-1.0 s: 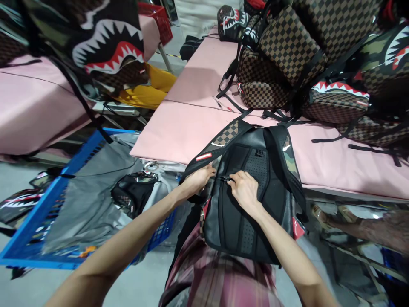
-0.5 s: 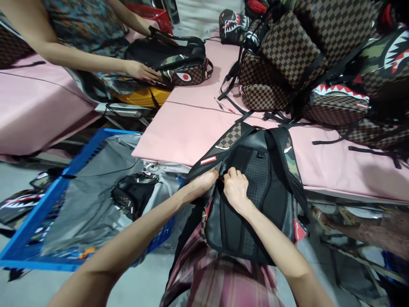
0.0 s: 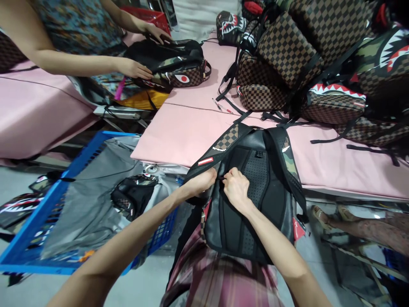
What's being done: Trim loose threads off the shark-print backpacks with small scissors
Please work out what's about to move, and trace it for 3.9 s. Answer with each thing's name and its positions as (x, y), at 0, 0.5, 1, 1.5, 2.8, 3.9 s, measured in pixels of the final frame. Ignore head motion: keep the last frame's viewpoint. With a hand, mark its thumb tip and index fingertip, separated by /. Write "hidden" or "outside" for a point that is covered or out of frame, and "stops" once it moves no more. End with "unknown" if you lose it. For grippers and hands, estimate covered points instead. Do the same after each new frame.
checkered and camo backpack with black padded back: (247, 194) (246, 195) (248, 192) (248, 196) (254, 199) (257, 199)
small black scissors: (222, 178) (222, 177) (223, 178) (224, 178) (275, 196) (305, 206)
right hand: (227, 180)/(226, 179) (225, 180)/(226, 179) (224, 179)/(223, 180) (229, 179)/(229, 178) (286, 193)/(272, 186) (291, 204)/(291, 206)

